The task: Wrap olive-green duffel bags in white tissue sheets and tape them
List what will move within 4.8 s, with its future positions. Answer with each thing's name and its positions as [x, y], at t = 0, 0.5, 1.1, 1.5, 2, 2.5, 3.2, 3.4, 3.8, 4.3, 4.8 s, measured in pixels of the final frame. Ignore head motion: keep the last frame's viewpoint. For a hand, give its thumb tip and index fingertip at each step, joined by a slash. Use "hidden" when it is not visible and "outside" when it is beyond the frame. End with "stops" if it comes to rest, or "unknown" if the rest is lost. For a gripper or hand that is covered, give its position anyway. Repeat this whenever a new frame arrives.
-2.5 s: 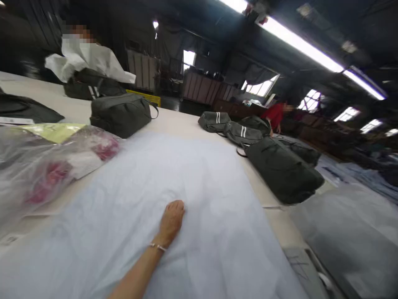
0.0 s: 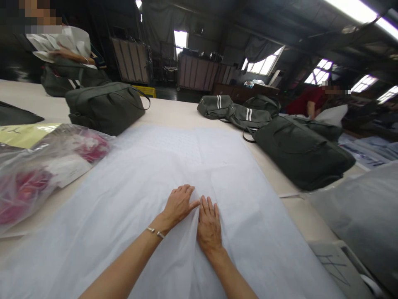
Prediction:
white tissue sheet: [177, 212] [179, 207] [179, 207] [179, 200] stops
piece of clear tape: hidden hidden hidden hidden hidden hidden outside outside outside [268, 211] [198, 169]
left hand: [198, 198]/[195, 189] [183, 187]/[184, 189] [195, 202]/[195, 186] [196, 201]/[197, 189] [195, 201]/[196, 188] [193, 200]/[195, 188] [192, 200]/[196, 190] [193, 199]/[196, 191] [193, 199]/[196, 188] [197, 202]/[197, 188] [198, 203]/[198, 188]
right hand: [202, 213]/[198, 199] [195, 212]/[198, 198] [201, 215]/[199, 200] [201, 216]/[199, 200] [224, 219]/[223, 205] [387, 285]/[379, 285] outside outside outside [272, 210]/[275, 219] [199, 173]/[200, 173]

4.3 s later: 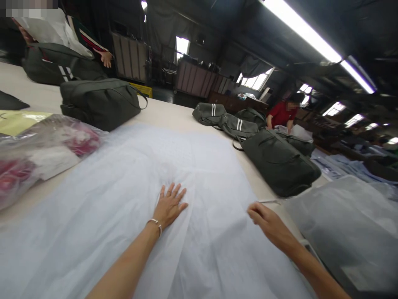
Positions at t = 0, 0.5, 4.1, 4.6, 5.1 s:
white tissue sheet: [165, 208] [165, 208] outside outside outside
piece of clear tape: [248, 212] [190, 173] hidden hidden [211, 169]
right hand: [251, 211]/[253, 219] [189, 176]/[190, 175] outside outside outside

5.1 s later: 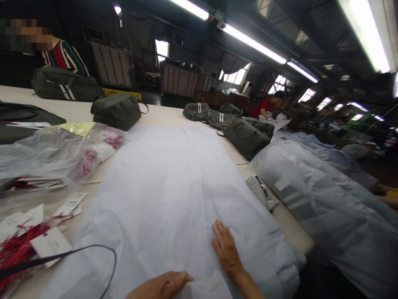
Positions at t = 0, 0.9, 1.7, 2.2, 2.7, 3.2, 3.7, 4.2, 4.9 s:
white tissue sheet: [174, 216] [183, 215] [189, 218] [189, 218] [189, 218] [189, 218] [189, 218] [185, 216] [180, 198]
piece of clear tape: hidden hidden hidden [277, 197] [246, 204] [209, 211] [203, 216] [199, 206] [199, 206]
right hand: [215, 239]/[212, 226] [227, 235]/[227, 222] [273, 197]/[272, 198] [281, 200]/[281, 201] unknown

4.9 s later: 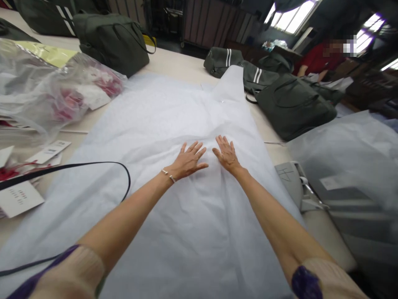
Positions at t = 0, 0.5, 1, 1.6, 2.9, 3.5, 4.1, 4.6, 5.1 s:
white tissue sheet: [180, 170] [170, 199] [171, 207] [167, 210] [163, 221] [160, 214] [168, 210] [185, 198] [199, 188]
left hand: [205, 165]/[204, 149] [96, 260]/[85, 230] outside/[72, 280] outside outside outside outside unknown
right hand: [213, 151]/[217, 140] [250, 231]/[252, 209] [271, 259]/[265, 237] outside outside/[222, 282] outside/[222, 276] outside/[219, 274] [338, 227]/[328, 218] unknown

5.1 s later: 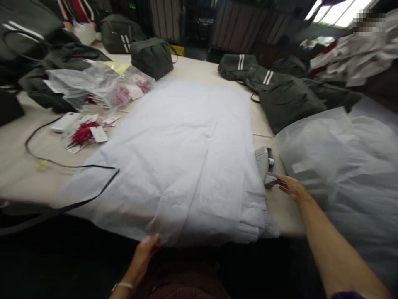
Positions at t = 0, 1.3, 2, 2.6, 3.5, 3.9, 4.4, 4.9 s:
white tissue sheet: [183, 149] [179, 160] [167, 161] [157, 160] [155, 161] [158, 161] [166, 164] [174, 158]
piece of clear tape: hidden [280, 188] [168, 267] [162, 269] [162, 264] [164, 269] hidden hidden
left hand: [158, 235]/[159, 235] [161, 241]/[158, 244] [157, 247]/[162, 248] [155, 248]/[158, 250] [159, 260]/[161, 260] [159, 255]/[159, 256] [157, 250]/[160, 248] [170, 237]/[169, 238]

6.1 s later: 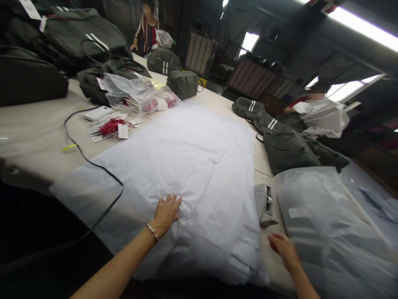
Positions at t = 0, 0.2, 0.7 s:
piece of clear tape: [271, 237] [223, 207] [190, 195]
right hand: [259, 222]/[265, 225] [224, 207]/[226, 205] [198, 199]/[199, 197]

